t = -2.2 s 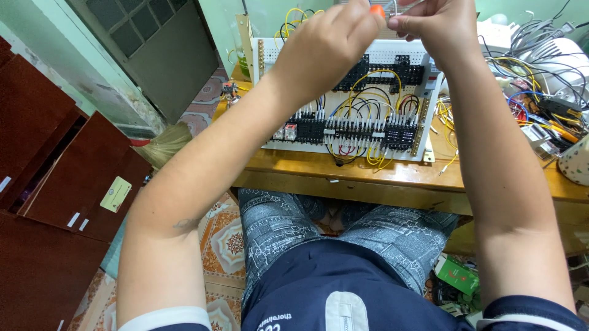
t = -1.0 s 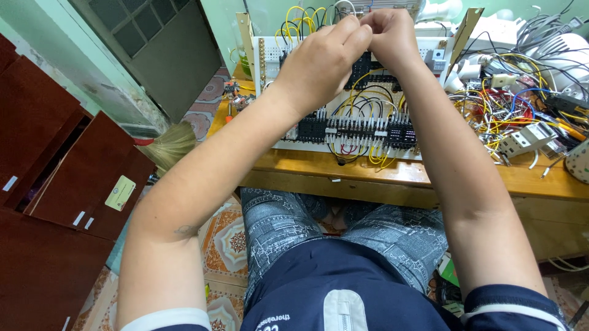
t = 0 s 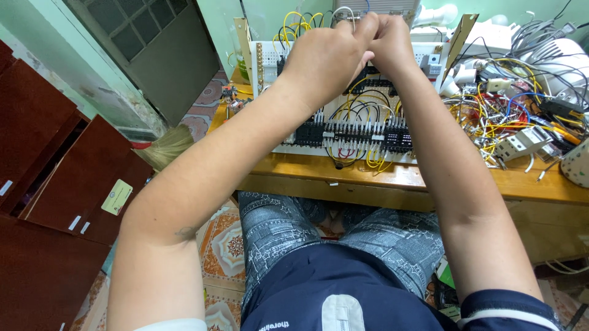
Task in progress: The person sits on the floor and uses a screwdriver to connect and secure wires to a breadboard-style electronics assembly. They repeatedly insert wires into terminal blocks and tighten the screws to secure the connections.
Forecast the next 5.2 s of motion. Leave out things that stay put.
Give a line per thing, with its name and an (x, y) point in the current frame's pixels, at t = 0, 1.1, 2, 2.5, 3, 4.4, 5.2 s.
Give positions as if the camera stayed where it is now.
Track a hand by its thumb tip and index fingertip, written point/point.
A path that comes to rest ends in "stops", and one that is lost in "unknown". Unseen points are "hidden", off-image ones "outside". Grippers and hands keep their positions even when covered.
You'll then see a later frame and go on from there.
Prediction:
left hand: (367, 56)/(368, 17) (355, 61)/(368, 23) (348, 40)/(351, 5) (349, 58)/(353, 25) (350, 59)/(357, 27) (375, 54)/(379, 11) (360, 47)/(385, 6)
right hand: (364, 40)/(376, 45) (360, 42)/(357, 43) (352, 41)/(357, 40) (351, 38)/(358, 42) (361, 44)/(371, 49) (363, 41)/(379, 36) (366, 36)/(378, 33)

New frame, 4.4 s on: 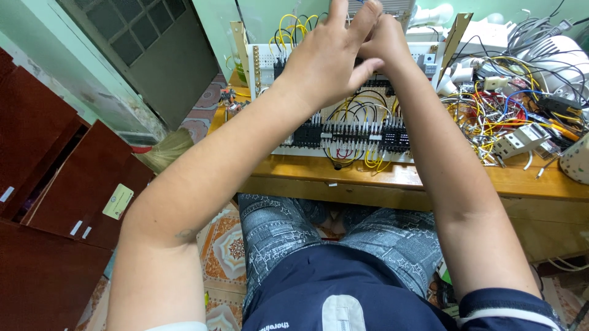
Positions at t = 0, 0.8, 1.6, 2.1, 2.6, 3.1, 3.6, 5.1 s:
orange and blue screwdriver: hidden hidden hidden hidden (271, 132) (314, 209) (318, 212) (338, 221)
left hand: (371, 57)/(374, 14) (356, 50)/(380, 9) (354, 51)/(373, 22) (349, 55)/(371, 42) (264, 146)/(272, 128) (316, 222)/(320, 210) (319, 224)/(324, 213) (360, 230)/(356, 229)
right hand: (359, 43)/(375, 38) (363, 38)/(374, 35) (363, 38)/(369, 37) (364, 41)/(360, 42) (531, 68)/(535, 78) (481, 122)/(487, 120) (488, 102)/(489, 109) (363, 229)/(355, 216)

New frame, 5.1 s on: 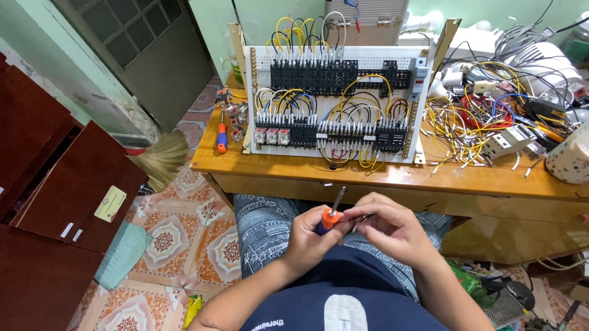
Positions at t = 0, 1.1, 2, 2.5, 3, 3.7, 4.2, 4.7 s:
orange and blue screwdriver: (330, 217) (342, 173) (313, 64) (314, 66) (315, 70) (320, 68) (324, 67) hidden
short black wire: (359, 219) (332, 140) (345, 25) (343, 28) (343, 26) (337, 29) stops
left hand: (351, 226)/(348, 225) (336, 151)/(334, 160) (315, 68)/(309, 56) (314, 70)/(316, 59) (316, 73)/(319, 63) (319, 80)/(335, 65) (333, 81)/(358, 46) (336, 84)/(363, 64)
right hand: (354, 224)/(347, 212) (331, 142)/(332, 134) (332, 46)/(338, 44) (330, 50)/(336, 46) (329, 50)/(335, 45) (335, 52)/(332, 48) (337, 51)/(333, 46) (340, 52)/(333, 47)

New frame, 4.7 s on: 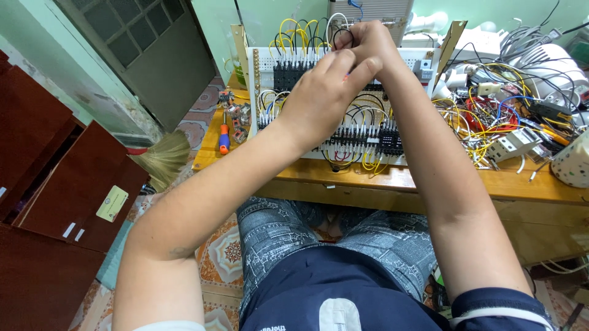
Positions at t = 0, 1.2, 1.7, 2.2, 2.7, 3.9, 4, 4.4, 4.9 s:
short black wire: (343, 30) hidden (341, 27) (363, 32) (353, 26) hidden hidden hidden hidden
left hand: (344, 88)/(372, 68) (337, 78)/(369, 49) (338, 85)/(353, 82) (327, 73)/(360, 59) (337, 57)/(341, 53) (346, 56)/(367, 44) (345, 55)/(372, 39) (365, 52)/(367, 25) (368, 54)/(375, 10)
right hand: (347, 54)/(340, 49) (346, 51)/(351, 49) (353, 51)/(345, 52) (377, 57)/(370, 53) (352, 49)/(351, 36) (360, 40)/(356, 45) (363, 38)/(363, 47) (363, 47)/(365, 49) (362, 44)/(374, 47)

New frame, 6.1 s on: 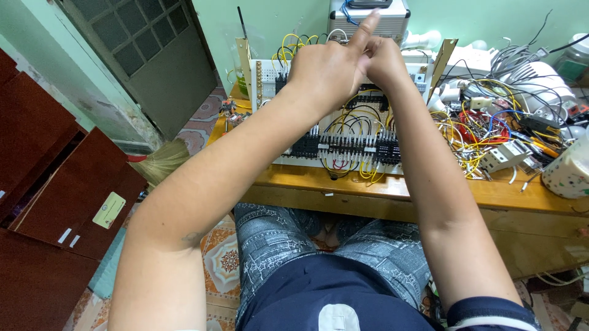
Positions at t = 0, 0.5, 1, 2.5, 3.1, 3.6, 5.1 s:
orange and blue screwdriver: hidden hidden hidden (335, 126) (292, 228) (289, 223) (285, 221)
left hand: (364, 64)/(380, 17) (356, 62)/(377, 31) (357, 66)/(382, 31) (315, 131)/(315, 112) (300, 234)/(301, 234) (295, 228)/(300, 231) (290, 222)/(300, 218)
right hand: (360, 65)/(361, 63) (360, 65)/(367, 63) (363, 68)/(370, 65) (345, 70)/(352, 63) (343, 69)/(352, 62) (343, 69)/(351, 62) (440, 132)/(442, 132)

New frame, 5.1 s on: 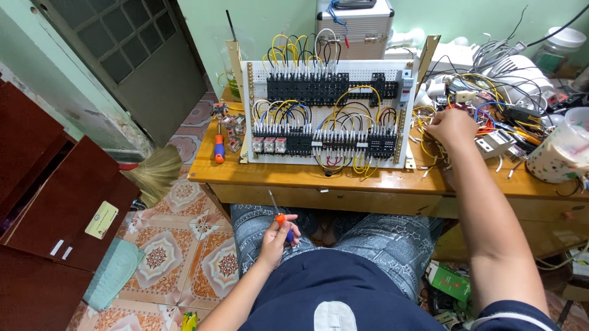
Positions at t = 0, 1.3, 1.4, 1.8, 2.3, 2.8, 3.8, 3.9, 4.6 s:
orange and blue screwdriver: (281, 220) (283, 220) (288, 223) (304, 227) (319, 233) (314, 206) (313, 79) (318, 80) (330, 77)
short black wire: hidden (338, 204) (339, 204) (337, 207) (354, 190) (354, 182) (348, 45) stops
left hand: (286, 220)/(295, 216) (309, 227)/(313, 218) (313, 227)/(317, 219) (327, 224)/(329, 218) (337, 219)/(336, 221) (330, 212)/(315, 189) (320, 86)/(316, 68) (324, 87)/(322, 68) (344, 78)/(331, 36)
right hand: (427, 126)/(430, 125) (364, 208)/(365, 205) (364, 209)/(366, 205) (341, 216)/(336, 208) (339, 199)/(338, 203) (345, 186)/(342, 185) (327, 67)/(329, 66) (328, 66)/(330, 66) (330, 68)/(334, 60)

